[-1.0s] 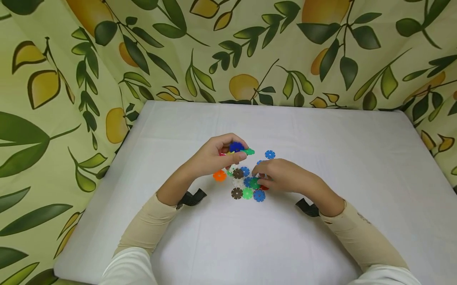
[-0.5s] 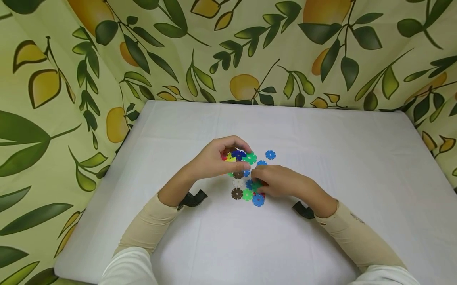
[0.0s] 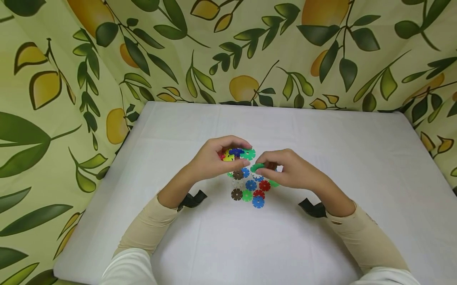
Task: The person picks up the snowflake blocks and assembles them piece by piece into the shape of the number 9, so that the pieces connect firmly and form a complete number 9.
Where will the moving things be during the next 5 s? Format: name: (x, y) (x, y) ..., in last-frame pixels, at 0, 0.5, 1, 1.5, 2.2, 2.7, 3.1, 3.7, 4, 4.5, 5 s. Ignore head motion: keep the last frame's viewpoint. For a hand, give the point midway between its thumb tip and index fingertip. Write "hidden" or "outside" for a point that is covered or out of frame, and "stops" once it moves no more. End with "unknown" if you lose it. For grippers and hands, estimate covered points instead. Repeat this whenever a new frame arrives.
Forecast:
multicolored snowflake block chain: (234, 155) (235, 155) (237, 159) (239, 160) (230, 160) (226, 160) (226, 161) (224, 171) (219, 166) (229, 171) (236, 181)
emerald green snowflake block: (258, 168) (263, 158) (263, 160) (260, 163) (251, 164) (248, 163) (248, 163) (246, 154) (234, 139) (237, 144) (243, 151)
light green snowflake block: (231, 174) (231, 174) hidden hidden hidden hidden hidden hidden (234, 156) (254, 148) (255, 148)
left hand: (251, 157) (253, 157) (254, 163) (254, 165) (246, 169) (245, 169) (245, 168) (244, 160) (235, 144) (236, 144) (241, 153)
right hand: (260, 175) (264, 165) (264, 168) (262, 172) (252, 176) (241, 182) (241, 176) (228, 168) (233, 162) (256, 155) (257, 154)

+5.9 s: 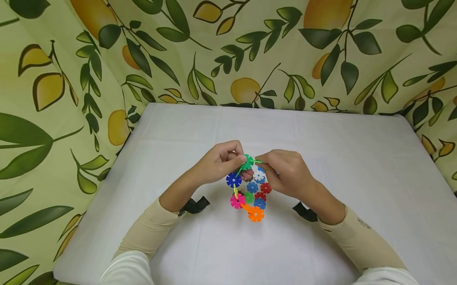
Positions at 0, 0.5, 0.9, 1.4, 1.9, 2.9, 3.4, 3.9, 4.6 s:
multicolored snowflake block chain: (236, 190) (226, 186) (223, 185) (224, 174) (226, 175) (230, 159) stops
emerald green snowflake block: (246, 162) (244, 163) (244, 164) (242, 154) (236, 154) (228, 158) (228, 160) (231, 163) (227, 159)
light green snowflake block: (258, 162) (254, 165) (253, 166) (252, 155) (249, 157) (248, 158) (249, 159) (249, 161) (240, 160)
light green snowflake block: (276, 185) (276, 185) (276, 185) (276, 185) (273, 180) (263, 158) (263, 160) (262, 162) (252, 161)
left hand: (246, 164) (245, 163) (245, 163) (245, 151) (255, 159) (253, 163) (254, 164) (257, 169) (251, 165)
right hand: (261, 164) (257, 166) (255, 167) (258, 166) (276, 185) (264, 167) (263, 169) (263, 171) (252, 170)

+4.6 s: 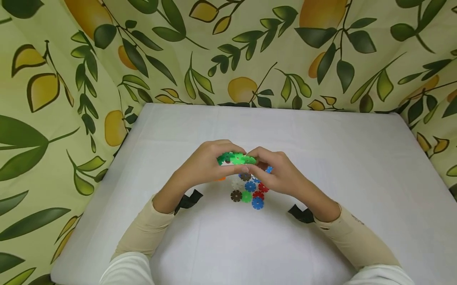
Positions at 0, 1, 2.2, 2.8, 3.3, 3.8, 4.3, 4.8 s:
multicolored snowflake block chain: (228, 159) (218, 178) (232, 198) (232, 199) (229, 202) (218, 194) (219, 168) (221, 164)
emerald green snowflake block: (224, 158) hidden (230, 178) (230, 180) (229, 181) (219, 175) hidden hidden
light green snowflake block: (238, 159) hidden (237, 170) (237, 172) (236, 173) (226, 169) hidden hidden
light green snowflake block: (249, 160) (232, 148) (245, 160) (244, 163) (244, 165) (235, 161) (224, 162) (220, 163)
light green snowflake block: (246, 196) (245, 201) (258, 159) (256, 163) (255, 165) (246, 162) (242, 166) (241, 166)
brown snowflake block: (236, 196) (236, 196) (236, 196) (236, 196) (236, 196) (236, 196) (236, 199) (244, 207)
left hand: (248, 164) (236, 150) (246, 162) (245, 164) (246, 166) (236, 161) (236, 164) (243, 169)
right hand: (249, 169) (250, 202) (259, 165) (257, 166) (258, 166) (246, 170) (240, 203) (247, 209)

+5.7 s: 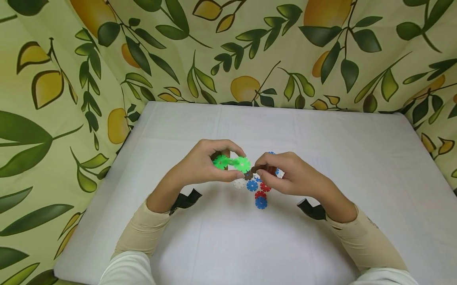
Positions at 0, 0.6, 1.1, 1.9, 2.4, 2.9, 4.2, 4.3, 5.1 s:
multicolored snowflake block chain: (224, 162) (227, 164) (230, 163) (232, 164) (225, 163) (223, 170) (218, 192) (220, 193) (229, 203)
emerald green snowflake block: hidden hidden hidden hidden hidden hidden (212, 176) (212, 175) (219, 187)
light green snowflake block: (221, 162) (224, 163) (226, 162) (228, 164) (222, 161) hidden (222, 160) (222, 158) (228, 171)
light green snowflake block: (242, 165) (243, 164) (246, 162) (245, 164) (239, 161) (233, 157) (230, 154) (230, 152) hidden
brown snowflake block: (259, 168) (260, 166) (261, 162) (258, 164) (252, 162) (245, 157) (239, 150) (239, 147) (244, 155)
brown snowflake block: (248, 175) (248, 175) (248, 175) (248, 175) (248, 175) hidden (260, 183) (260, 183) (267, 158)
left hand: (244, 168) (250, 169) (254, 167) (253, 170) (247, 169) (244, 162) (236, 153) (234, 152) (244, 159)
right hand: (261, 177) (259, 174) (261, 170) (257, 173) (251, 170) (250, 182) (259, 191) (260, 192) (261, 166)

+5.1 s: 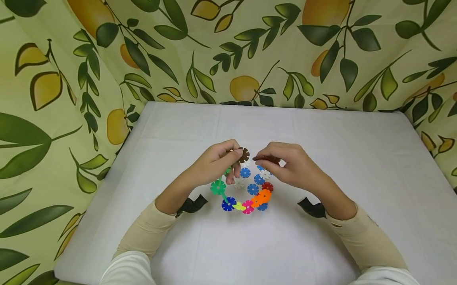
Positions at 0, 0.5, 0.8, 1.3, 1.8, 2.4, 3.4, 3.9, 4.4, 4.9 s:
multicolored snowflake block chain: (228, 203) (233, 208) (233, 210) (232, 212) (236, 178) (242, 167) (225, 166) (226, 168) (227, 169) (235, 177)
emerald green snowflake block: (218, 188) (223, 193) (223, 196) (222, 197) (218, 169) (234, 168) (214, 164) hidden hidden hidden
light green snowflake block: (227, 171) (231, 174) (227, 170) (220, 162) (213, 153) hidden (204, 149) (206, 152) (210, 155) (224, 165)
brown snowflake block: (243, 155) (246, 159) (246, 161) (245, 163) (221, 135) (214, 138) (209, 140) (211, 143) (217, 146) (232, 157)
brown snowflake block: (266, 158) (258, 160) (255, 164) (252, 165) (233, 131) (227, 131) (223, 136) (226, 142) (231, 146) (244, 159)
red snowflake block: (260, 196) (260, 196) (260, 196) (260, 196) (260, 196) (260, 196) (259, 196) (264, 197) (265, 183) (259, 161)
left hand: (243, 159) (248, 162) (246, 163) (245, 164) (223, 136) (232, 132) (229, 139) (233, 145) (238, 151) (250, 164)
right hand: (260, 166) (258, 167) (258, 169) (253, 170) (263, 145) (260, 146) (261, 203) (268, 205) (268, 184) (265, 164)

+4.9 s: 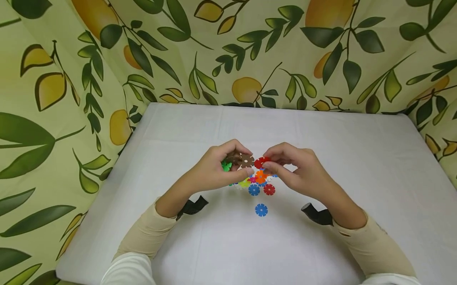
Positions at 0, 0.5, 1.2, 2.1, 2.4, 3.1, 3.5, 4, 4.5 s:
multicolored snowflake block chain: (237, 179) (241, 184) (242, 187) (243, 176) (244, 170) (245, 172) (237, 167) (236, 166) (235, 177)
emerald green snowflake block: hidden hidden hidden (229, 172) (235, 169) (239, 172) (225, 166) (224, 166) (222, 176)
brown snowflake block: (234, 158) hidden hidden hidden hidden hidden (209, 138) (210, 141) (216, 147)
brown snowflake block: (246, 161) (248, 165) (248, 173) hidden hidden hidden hidden (220, 136) (225, 144)
red snowflake block: (261, 163) (261, 165) (258, 174) (246, 133) (237, 123) (235, 128) (226, 126) (229, 129) (236, 139)
left hand: (252, 166) (254, 171) (255, 178) (242, 140) (236, 130) (236, 133) (229, 130) (232, 133) (239, 143)
right hand: (267, 166) (266, 167) (266, 174) (276, 143) (272, 142) (272, 142) (271, 168) (272, 195) (274, 191)

